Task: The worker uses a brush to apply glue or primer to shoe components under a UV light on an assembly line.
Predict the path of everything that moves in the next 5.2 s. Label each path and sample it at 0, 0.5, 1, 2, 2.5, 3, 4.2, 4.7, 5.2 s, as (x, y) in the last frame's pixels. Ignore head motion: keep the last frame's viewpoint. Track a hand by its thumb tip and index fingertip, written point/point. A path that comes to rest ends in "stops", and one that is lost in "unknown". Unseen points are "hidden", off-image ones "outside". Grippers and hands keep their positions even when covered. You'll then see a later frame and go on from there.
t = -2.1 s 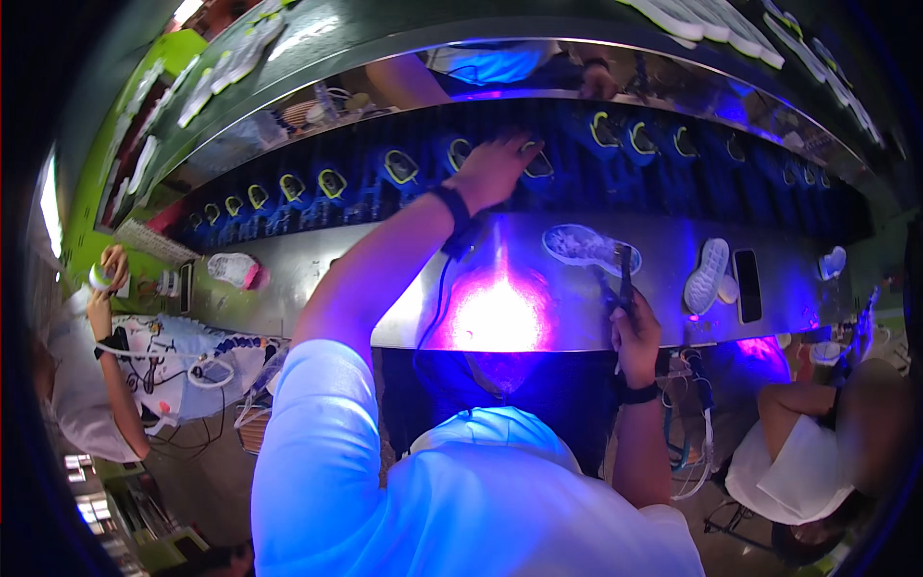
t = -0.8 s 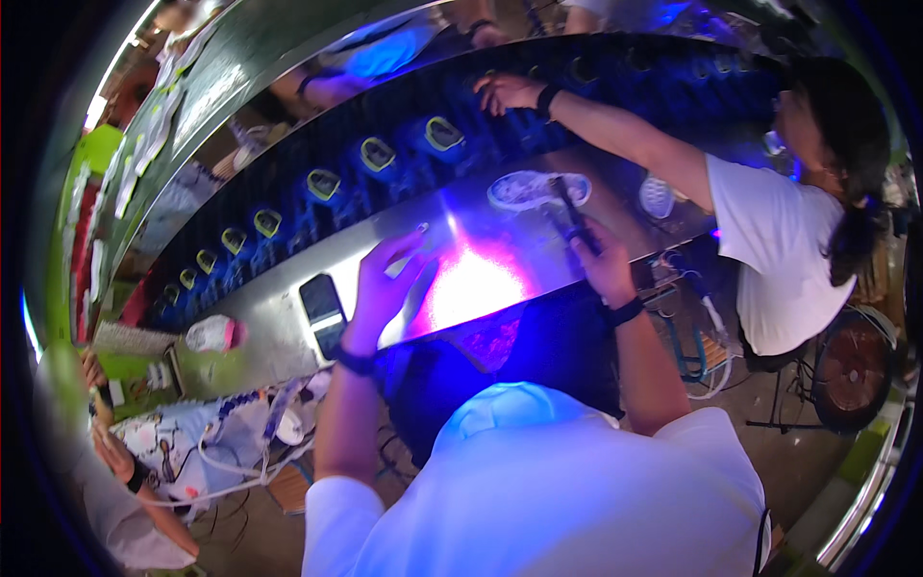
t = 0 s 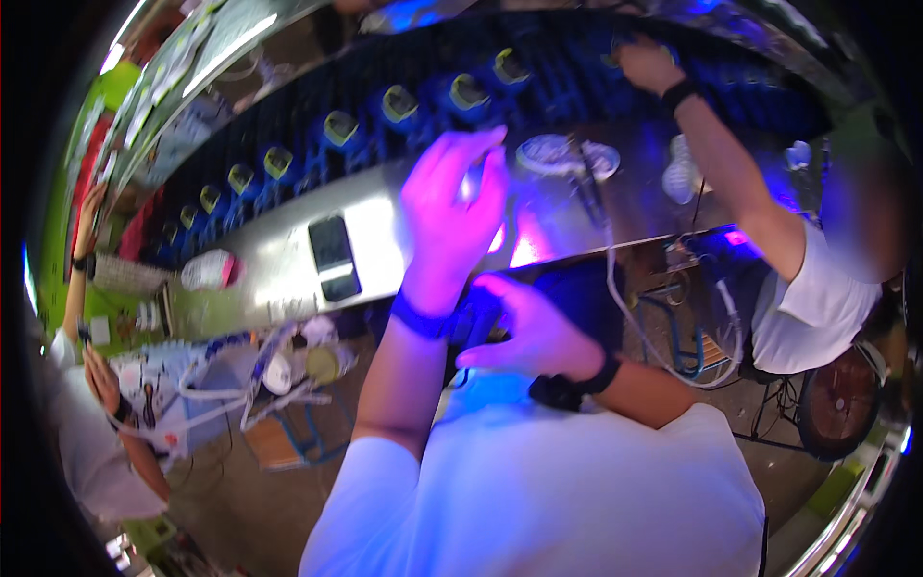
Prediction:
dark-handled glue brush: (593, 185) (593, 185) (593, 185) (603, 167) (614, 164) (599, 200) (579, 226) (592, 237) (603, 242)
blue shoe upper with yellow-green collar: (509, 69) (509, 69) (509, 69) (503, 79) (510, 196) (480, 219) (540, 252) (548, 236) (541, 231)
left hand: (498, 152)/(502, 134) (510, 169)/(510, 147) (507, 166)/(504, 146) (504, 97)/(492, 58) (443, 261)/(488, 228) (488, 251)/(464, 196) (510, 285)/(535, 267) (511, 270)/(531, 252) (496, 263)/(523, 227)
right hand: (466, 365)/(458, 297) (461, 348)/(449, 293) (470, 339)/(461, 287) (596, 208)/(599, 189) (609, 187)/(604, 179) (610, 223)/(605, 208) (599, 252)/(591, 224) (608, 265)/(597, 243) (617, 267)/(608, 238)

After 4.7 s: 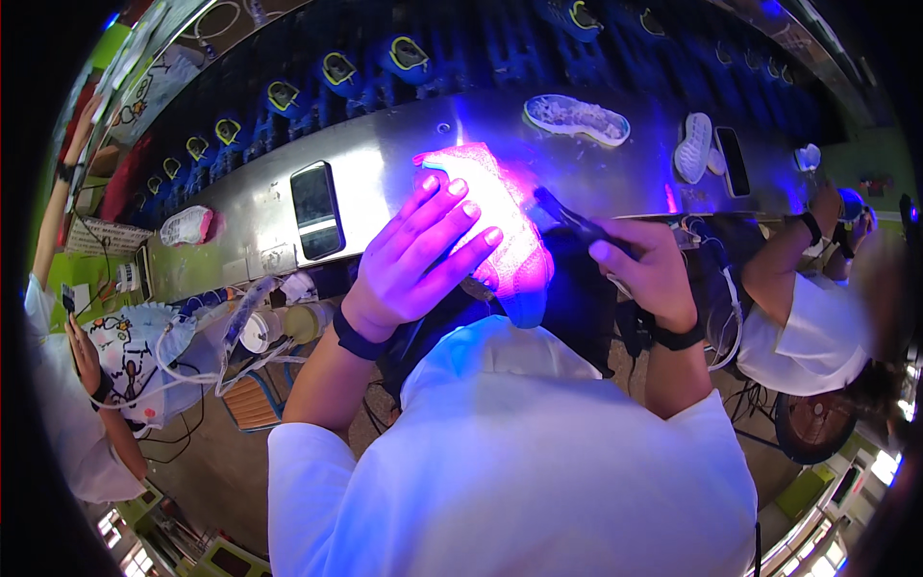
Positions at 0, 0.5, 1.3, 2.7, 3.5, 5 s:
dark-handled glue brush: (574, 221) (587, 227) (583, 235) (558, 215) (578, 223) (555, 224)
blue shoe upper with yellow-green collar: (498, 231) (495, 220) (493, 213) (488, 223) (475, 203) (467, 235)
left hand: (473, 251)/(497, 233) (459, 239)/(491, 201) (461, 243)/(472, 183) (493, 236)/(495, 221) (474, 193)/(471, 185) (453, 231)/(506, 232)
right hand: (592, 252)/(582, 223) (603, 255)/(596, 219) (597, 261)/(594, 235) (574, 241)/(569, 210) (602, 243)/(596, 216) (578, 240)/(569, 207)

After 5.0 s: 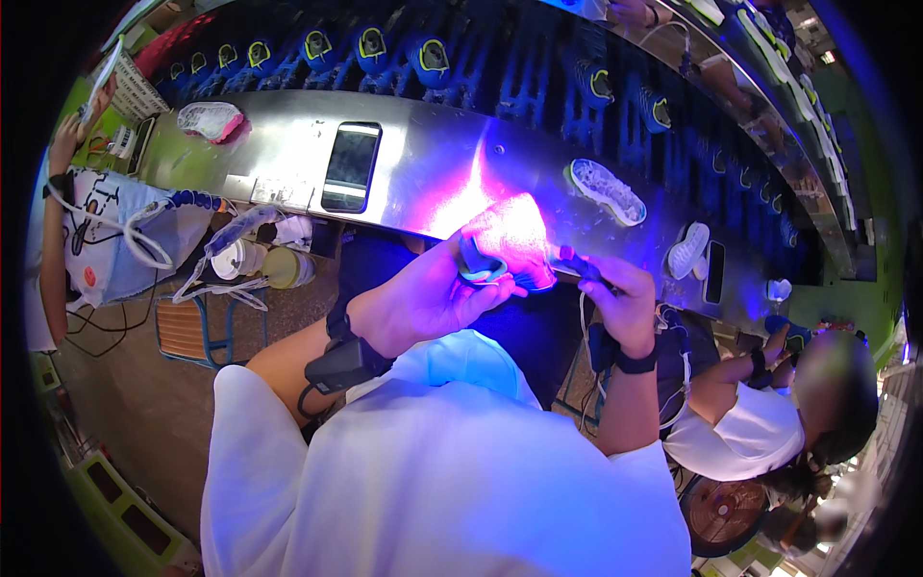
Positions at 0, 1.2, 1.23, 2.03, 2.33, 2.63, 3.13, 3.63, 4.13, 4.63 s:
dark-handled glue brush: (580, 265) (629, 249) (629, 246) (618, 228) (618, 230) (616, 230) (619, 243) (612, 246) (610, 277) (614, 277)
blue shoe upper with yellow-green collar: (508, 245) (488, 63) (486, 66) (502, 66) (511, 66) stops
blue shoe upper with yellow-green collar: (596, 84) (596, 84) (596, 84) (597, 76) (607, 85) (531, 166) (536, 239) (596, 267) (605, 264) (606, 246)
left hand: (487, 237)/(525, 257) (504, 58)/(482, 56) (502, 59)/(482, 57) (580, 98)/(580, 60) (567, 99)/(558, 65) (461, 210)/(510, 176) (500, 244)/(512, 219) (531, 265)/(562, 256) (544, 269)/(576, 262) (542, 251)/(572, 240)
right hand: (582, 286)/(585, 256) (623, 275)/(629, 256) (623, 273)/(628, 254) (611, 251)/(616, 232) (609, 253)/(615, 235) (608, 255)/(615, 236) (617, 266)/(621, 250) (619, 274)/(626, 250) (620, 298)/(622, 271) (624, 300)/(623, 274)

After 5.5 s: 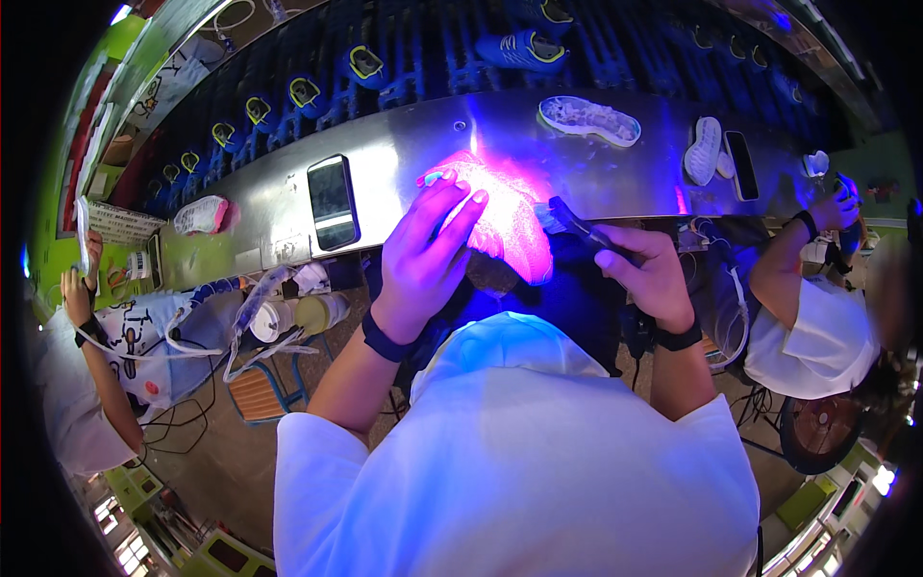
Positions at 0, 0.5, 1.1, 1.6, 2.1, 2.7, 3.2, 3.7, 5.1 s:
dark-handled glue brush: (583, 231) (589, 248) (588, 227) (583, 205) (575, 208) (575, 224) (594, 236) (580, 202) (614, 186)
blue shoe upper with yellow-green collar: (503, 221) (499, 211) (493, 218) (509, 237) (511, 234) (506, 220) (499, 204) (504, 217) (392, 73)
left hand: (466, 238)/(489, 197) (463, 241)/(477, 187) (466, 251)/(473, 196) (510, 282)/(493, 235) (508, 250)/(511, 237) (501, 232)/(501, 216) (487, 203)/(496, 217) (469, 202)/(499, 205) (402, 57)/(379, 70)
right hand: (599, 257)/(590, 226) (593, 275)/(583, 250) (610, 252)/(599, 218) (604, 228)/(596, 199) (587, 238)/(582, 207) (593, 240)/(586, 214) (614, 258)/(607, 233) (612, 224)/(605, 194) (619, 215)/(621, 187)

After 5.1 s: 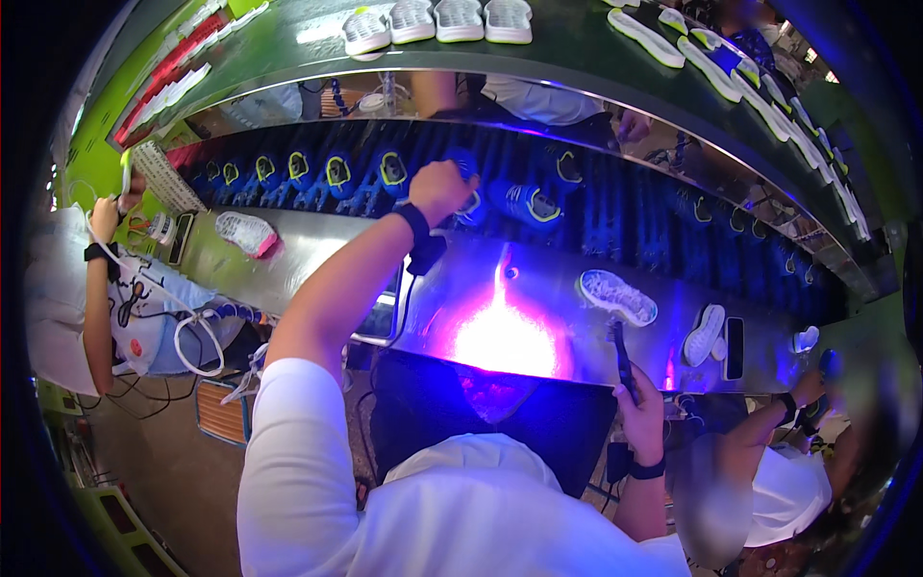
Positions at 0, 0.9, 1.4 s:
dark-handled glue brush: (623, 361) (625, 328) (624, 330)
blue shoe upper with yellow-green collar: (526, 203) (518, 194) (511, 187)
left hand: (477, 180)/(453, 182) (495, 204)/(515, 189) (496, 186)/(522, 173)
right hand: (620, 387)/(628, 362) (618, 353)/(622, 333) (617, 354)/(624, 334)

